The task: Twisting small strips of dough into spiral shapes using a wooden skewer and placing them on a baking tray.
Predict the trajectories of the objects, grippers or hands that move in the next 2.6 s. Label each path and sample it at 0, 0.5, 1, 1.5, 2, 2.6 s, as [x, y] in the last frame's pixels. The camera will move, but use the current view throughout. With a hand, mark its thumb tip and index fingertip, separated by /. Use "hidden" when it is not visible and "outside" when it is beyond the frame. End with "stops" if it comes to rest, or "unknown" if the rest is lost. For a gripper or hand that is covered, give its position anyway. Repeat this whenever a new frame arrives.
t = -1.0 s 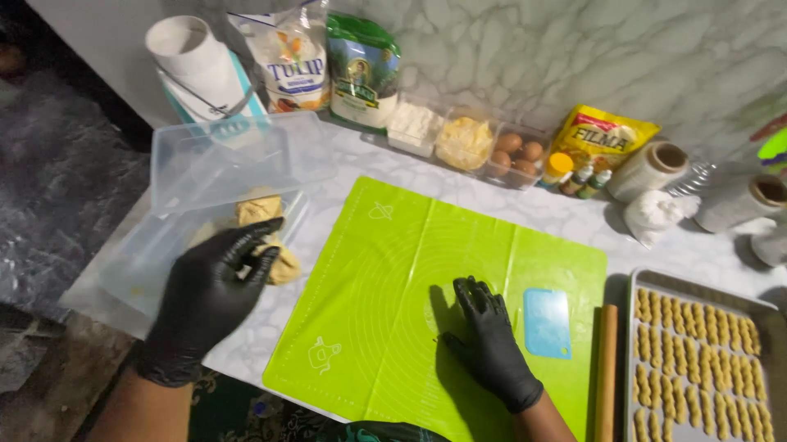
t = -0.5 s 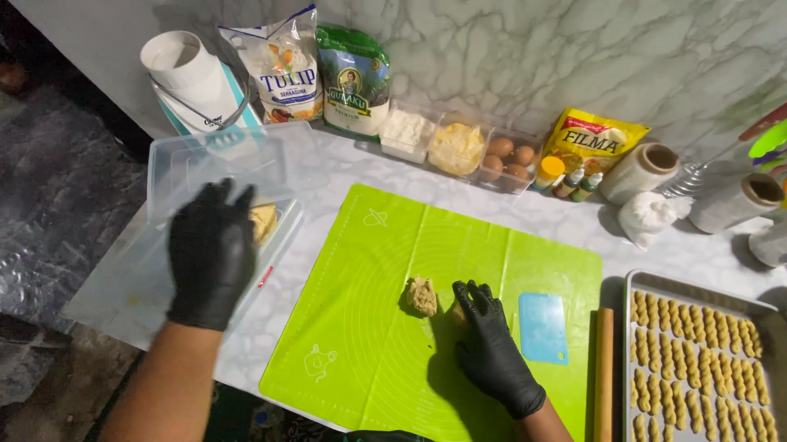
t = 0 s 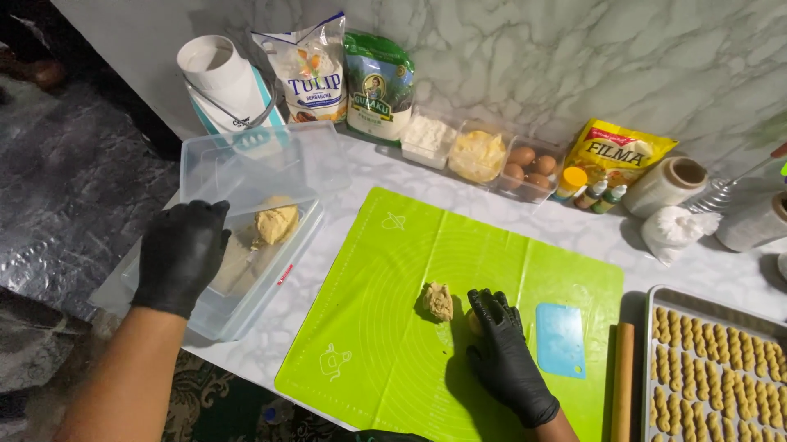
translucent plastic container lid: [256, 169] [234, 221] [218, 235] stops
left hand: [225, 222]/[220, 218] [230, 281]/[222, 271] [253, 289]/[244, 279] [247, 311]/[224, 313] [251, 311]/[223, 323] [233, 322]/[219, 328]

